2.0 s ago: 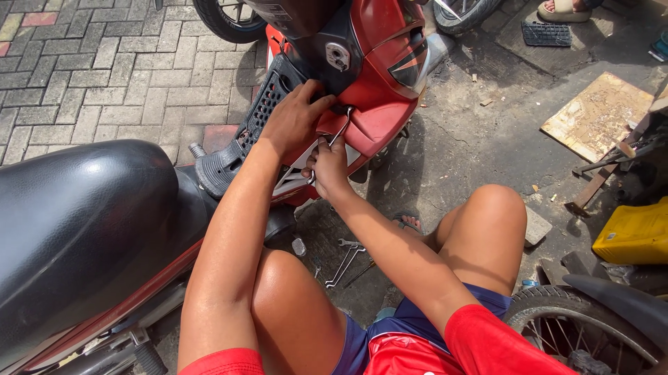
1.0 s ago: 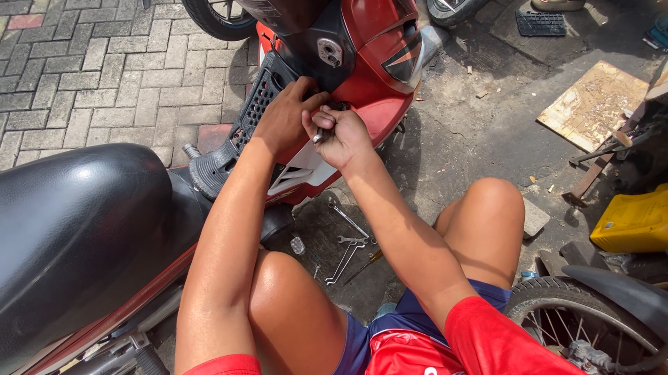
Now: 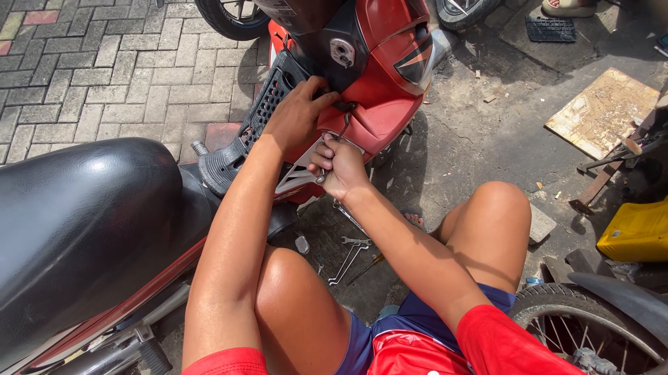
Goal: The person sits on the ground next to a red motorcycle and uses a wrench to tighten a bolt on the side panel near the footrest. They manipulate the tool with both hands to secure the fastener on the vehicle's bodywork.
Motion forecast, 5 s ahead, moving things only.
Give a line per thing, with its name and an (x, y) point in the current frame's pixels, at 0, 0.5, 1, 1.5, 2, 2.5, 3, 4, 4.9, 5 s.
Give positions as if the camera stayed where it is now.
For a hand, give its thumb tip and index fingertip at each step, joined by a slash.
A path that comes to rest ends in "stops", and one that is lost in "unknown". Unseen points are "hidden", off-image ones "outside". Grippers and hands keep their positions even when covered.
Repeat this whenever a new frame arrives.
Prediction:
silver offset ring wrench: (335, 146) (337, 139) (331, 131) (342, 158) (346, 140) (341, 134) (356, 159) (396, 145) stops
left hand: (326, 104)/(339, 97) (323, 103)/(339, 99) (325, 105)/(338, 96) (327, 106)/(341, 98) (326, 101)/(342, 95) (324, 112)/(341, 93) (333, 105)/(344, 97) (350, 109)/(346, 93) (278, 165)/(246, 126) (276, 165)/(245, 127)
right hand: (329, 136)/(327, 135) (333, 128)/(332, 129) (327, 116)/(324, 121) (331, 154)/(327, 150) (338, 131)/(337, 131) (328, 123)/(327, 126) (342, 161)/(342, 153) (401, 154)/(386, 142) stops

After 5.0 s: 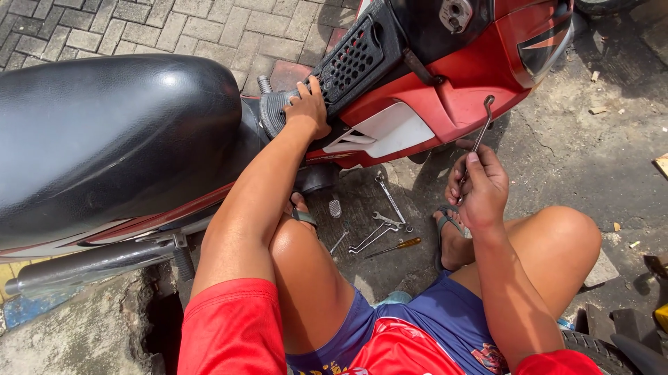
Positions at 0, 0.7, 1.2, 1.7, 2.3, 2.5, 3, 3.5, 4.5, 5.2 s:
silver offset ring wrench: (476, 149) (448, 156) (440, 149) (422, 126) (410, 121) (426, 139) (436, 191) stops
left hand: (329, 127)/(310, 77) (326, 128)/(309, 81) (370, 99)/(368, 45) (404, 96)/(435, 77) (377, 102)/(396, 87) (390, 101)/(405, 87) (454, 83)/(456, 83) (448, 94)/(445, 92) (454, 87)/(449, 87) (447, 90)/(444, 88)
right hand: (475, 154)/(462, 140) (455, 157)/(442, 153) (446, 144)/(433, 143) (430, 119)/(424, 117) (420, 117)/(408, 122) (433, 135)/(419, 138) (438, 197)/(423, 199) stops

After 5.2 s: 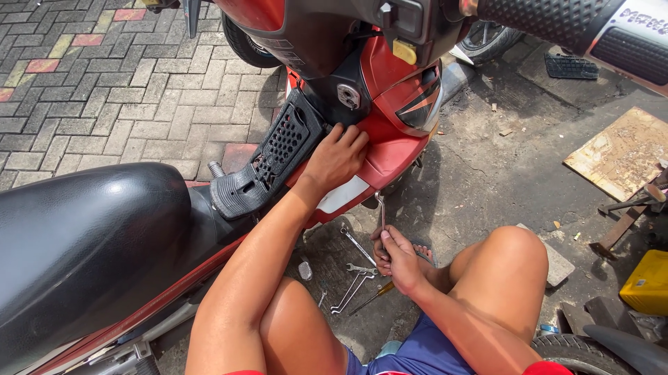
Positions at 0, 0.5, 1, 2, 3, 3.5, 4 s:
left hand: (360, 147)/(358, 145) (363, 142)/(362, 142) (358, 145)/(357, 145) (346, 155)/(347, 153) (356, 149)/(354, 149) (351, 154)/(347, 158) (356, 148)/(355, 149)

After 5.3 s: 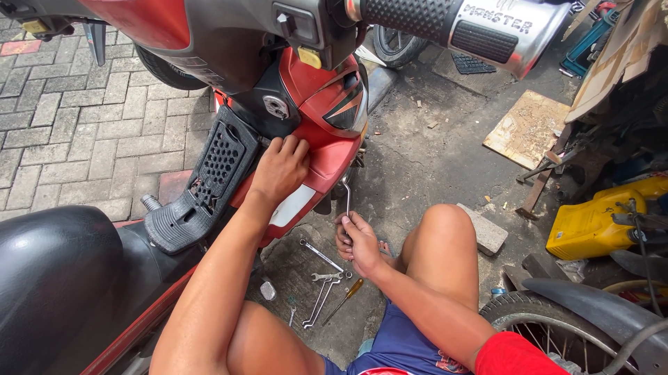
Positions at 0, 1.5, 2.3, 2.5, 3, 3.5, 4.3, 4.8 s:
silver offset ring wrench: (348, 211) (350, 210) (336, 215) (313, 201) (292, 172) (289, 162) (291, 173) (290, 169)
left hand: (302, 152)/(302, 155) (304, 150)/(303, 152) (270, 160)/(275, 144) (261, 175)/(270, 156) (232, 199)/(253, 175) (233, 201)/(255, 174) (238, 198)/(257, 173) (239, 197)/(258, 171)
right hand: (346, 217)/(337, 221) (349, 214)/(340, 220) (340, 206)/(329, 221) (319, 189)/(309, 200) (304, 161)/(289, 163) (306, 155)/(293, 152) (305, 161)/(293, 166) (303, 158)/(290, 158)

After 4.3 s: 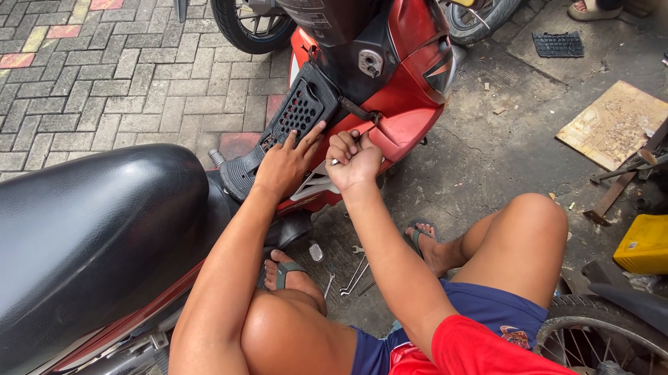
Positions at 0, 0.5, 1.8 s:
silver offset ring wrench: (355, 140) (355, 136) (360, 167)
right hand: (369, 130)/(359, 132) (368, 127)/(357, 124) (367, 154)/(356, 164)

